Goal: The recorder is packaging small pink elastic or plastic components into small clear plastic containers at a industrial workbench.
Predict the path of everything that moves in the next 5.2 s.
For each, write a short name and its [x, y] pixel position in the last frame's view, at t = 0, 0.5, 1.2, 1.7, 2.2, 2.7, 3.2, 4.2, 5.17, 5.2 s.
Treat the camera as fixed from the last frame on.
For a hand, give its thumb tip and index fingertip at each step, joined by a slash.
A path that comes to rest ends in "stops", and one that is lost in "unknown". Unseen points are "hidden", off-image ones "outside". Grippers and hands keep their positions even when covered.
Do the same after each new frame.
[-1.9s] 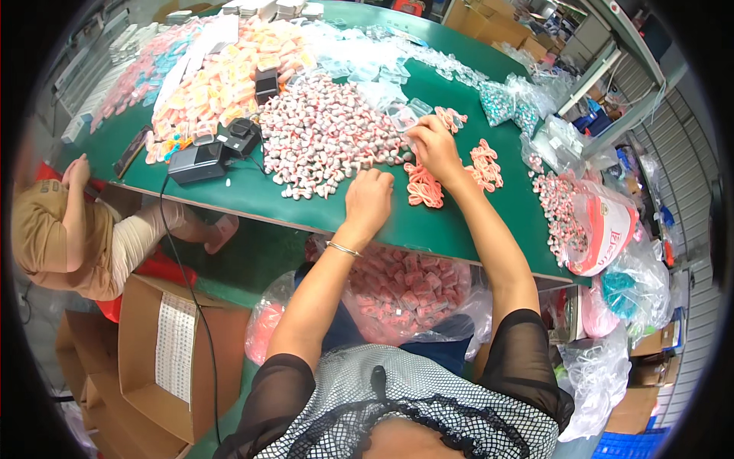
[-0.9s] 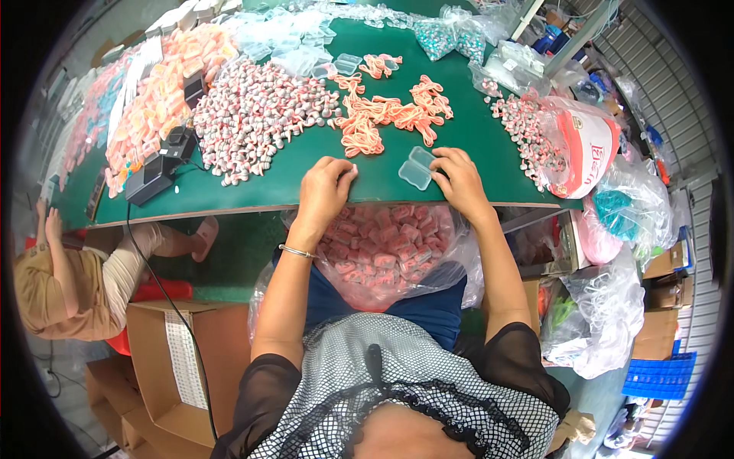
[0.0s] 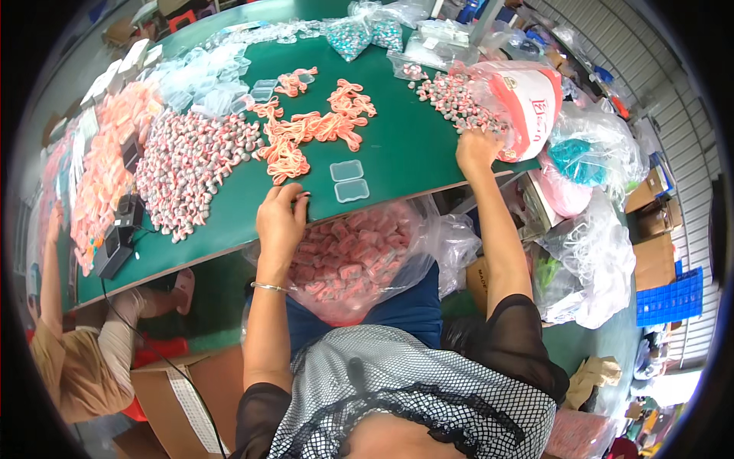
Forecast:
small clear hinged plastic case: [349, 181] [351, 179] [356, 182] [351, 184] [351, 183] [355, 181] [357, 187] [355, 190] [352, 240] [354, 244]
coiled pink cord: [351, 139] [351, 139] [359, 138] [347, 185] [346, 188] [354, 187] [352, 190] [351, 192] hidden hidden
left hand: [303, 197]/[301, 193] [348, 189]/[346, 184] [353, 204]/[344, 180] [353, 208]/[341, 182] [352, 206]/[342, 184] [355, 206]/[343, 180] [351, 201]/[339, 181] [346, 214]/[340, 191] [347, 250]/[342, 244] [349, 253]/[345, 247]
right hand: [465, 136]/[467, 134] [365, 188]/[368, 183] [362, 135]/[365, 133] [365, 184]/[364, 178] [368, 188]/[360, 181] [362, 170]/[360, 155] [369, 190]/[369, 178] [369, 200]/[367, 187] [336, 137]/[331, 131] [335, 117]/[330, 112]

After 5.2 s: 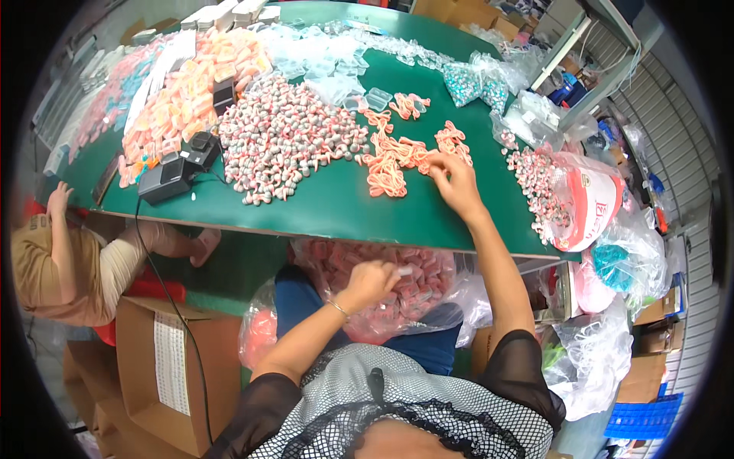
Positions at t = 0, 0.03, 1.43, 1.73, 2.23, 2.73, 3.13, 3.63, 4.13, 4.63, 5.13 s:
coiled pink cord: hidden hidden [439, 194] [439, 194] [439, 194] [439, 194] [439, 194] [439, 194] [439, 194] [439, 193] [428, 225]
left hand: [397, 278]/[393, 271] [395, 281]/[392, 274] [354, 201]/[353, 197] [369, 205]/[371, 198] [374, 212]/[377, 203] [392, 215]/[392, 210] [401, 216]/[400, 210] [421, 225]/[417, 222] [432, 231]/[425, 226] [427, 248]/[426, 224] [419, 248]/[422, 212]
right hand: [430, 175]/[428, 167] [433, 156]/[431, 150] [445, 217]/[445, 214] [425, 244]/[427, 238] [450, 233]/[448, 227] [418, 229]/[430, 227] [525, 216]/[525, 206] [507, 209]/[506, 204] [439, 223]/[445, 221] [437, 198]/[445, 196] [440, 229]/[440, 223]

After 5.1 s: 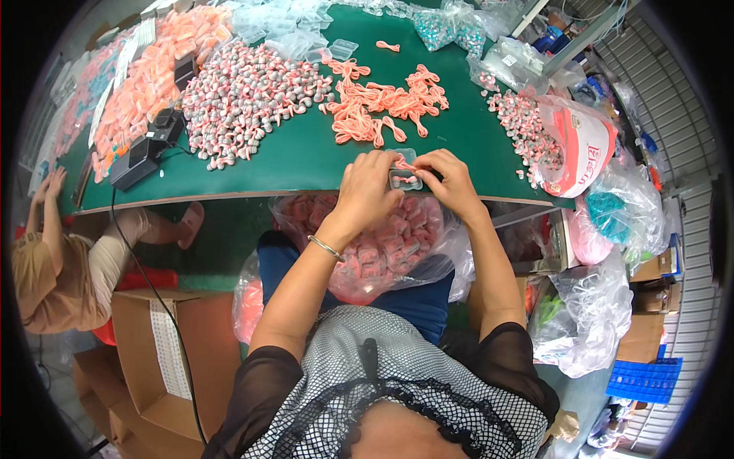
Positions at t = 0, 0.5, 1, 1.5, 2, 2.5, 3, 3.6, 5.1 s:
small clear hinged plastic case: [404, 170] [403, 171] [404, 172] [406, 171] [406, 172] [404, 177] [406, 176] [405, 177] [402, 194]
left hand: [398, 194]/[397, 156] [398, 194]/[398, 159] [398, 194]/[399, 164] [400, 195]/[398, 170] [399, 192]/[394, 148] [387, 176]/[384, 172] [394, 190]/[394, 177] [391, 200]/[388, 176] [394, 198]/[388, 186]
right hand: [418, 172]/[418, 166] [416, 174]/[413, 167] [416, 178]/[414, 172] [424, 167]/[417, 154] [423, 166]/[426, 157] [417, 186]/[421, 180] [417, 186]/[421, 180] [416, 186]/[419, 180] [403, 197]/[404, 185]

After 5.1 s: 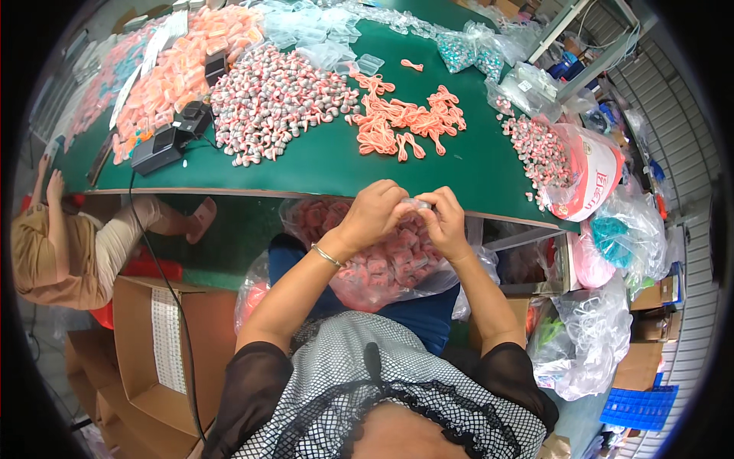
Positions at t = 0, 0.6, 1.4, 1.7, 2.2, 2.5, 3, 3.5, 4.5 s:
small clear hinged plastic case: [346, 68] [346, 68] hidden hidden hidden [400, 112] [436, 174] stops
left hand: [410, 209]/[405, 197] [402, 211]/[401, 202] [381, 220]/[387, 214] [355, 89]/[357, 82] [348, 76]/[349, 77] [387, 134]/[390, 130] [398, 177]/[403, 170] [388, 179]/[386, 174] [422, 189]/[422, 182]
right hand: [417, 208]/[419, 198] [411, 211]/[411, 201] [416, 170]/[412, 167] [413, 176]/[409, 172] [412, 177]/[409, 172] [422, 166]/[424, 151] [437, 197]/[443, 193] [466, 191]/[469, 185] [435, 189]/[440, 186]

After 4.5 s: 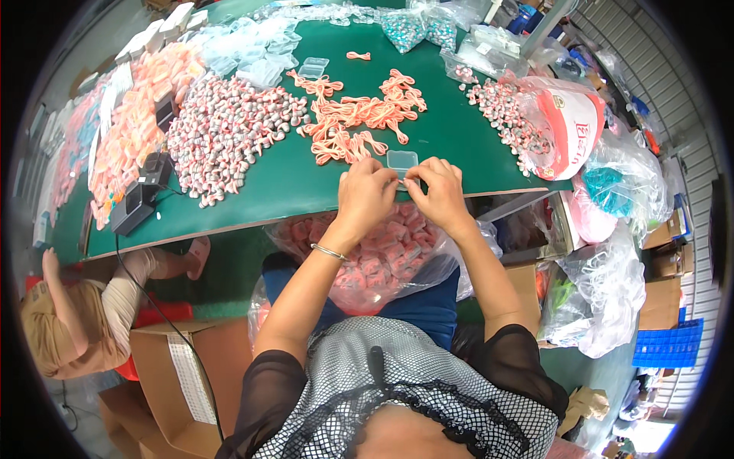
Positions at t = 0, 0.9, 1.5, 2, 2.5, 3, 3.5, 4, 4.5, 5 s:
small clear hinged plastic case: [403, 169] [401, 172] [400, 174] [403, 174] [401, 183] [401, 180] [401, 181] [407, 191] [385, 226] [392, 233]
coiled pink cord: [398, 131] [397, 168] [397, 180] [400, 180] [397, 183] [399, 182] [399, 184] hidden hidden hidden
left hand: [393, 184]/[392, 177] [396, 197]/[392, 171] [397, 197]/[393, 173] [397, 199]/[392, 172] [392, 197]/[385, 173] [392, 184]/[386, 185] [396, 209]/[389, 187] [397, 204]/[399, 182] [382, 236]/[376, 227] [392, 257]/[395, 249]
right hand: [407, 181]/[411, 177] [411, 174]/[413, 167] [414, 178]/[406, 171] [409, 160]/[405, 149] [412, 186]/[415, 177] [412, 189]/[414, 181] [411, 193]/[413, 184] [408, 199]/[408, 186] [390, 235]/[385, 219] [398, 182]/[395, 179]

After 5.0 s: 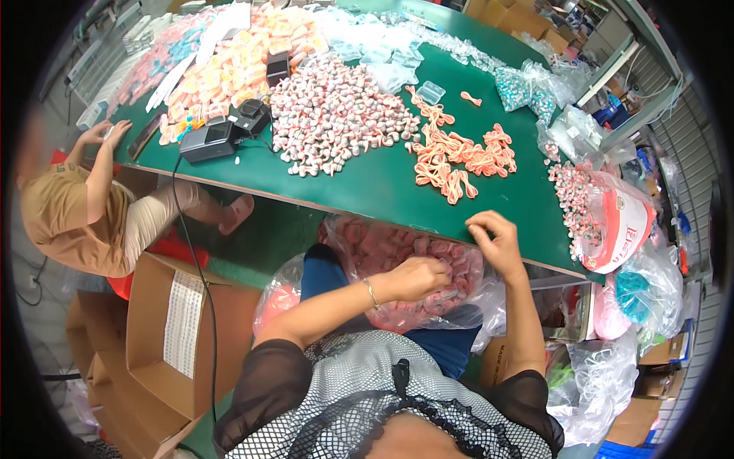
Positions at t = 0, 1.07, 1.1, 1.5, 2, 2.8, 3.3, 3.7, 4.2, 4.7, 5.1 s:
small clear hinged plastic case: hidden hidden hidden hidden hidden hidden hidden [458, 106] [491, 193] [473, 217] [471, 216]
bunch of empty clear plastic cases: [388, 44] [360, 58] [368, 64] [417, 96] [432, 111] [437, 124] [441, 122] [460, 125] stops
left hand: [437, 290]/[443, 284] [482, 234]/[478, 233] [482, 228]/[477, 227] [472, 229]/[474, 223] [470, 219]/[469, 213] [465, 216]/[466, 210] [455, 210]/[457, 203] [446, 200]/[451, 196] [398, 181]/[402, 173] [368, 121]/[361, 103] [385, 129]/[372, 114]
right hand: [473, 227]/[471, 223] [344, 54]/[347, 42] [349, 59]/[350, 47] [391, 55]/[389, 50] [416, 61]/[415, 50] [407, 64]/[404, 59] [430, 92]/[426, 91] [458, 107]/[453, 93] [490, 199]/[491, 191] [486, 233]/[480, 222] [480, 229]/[476, 220]

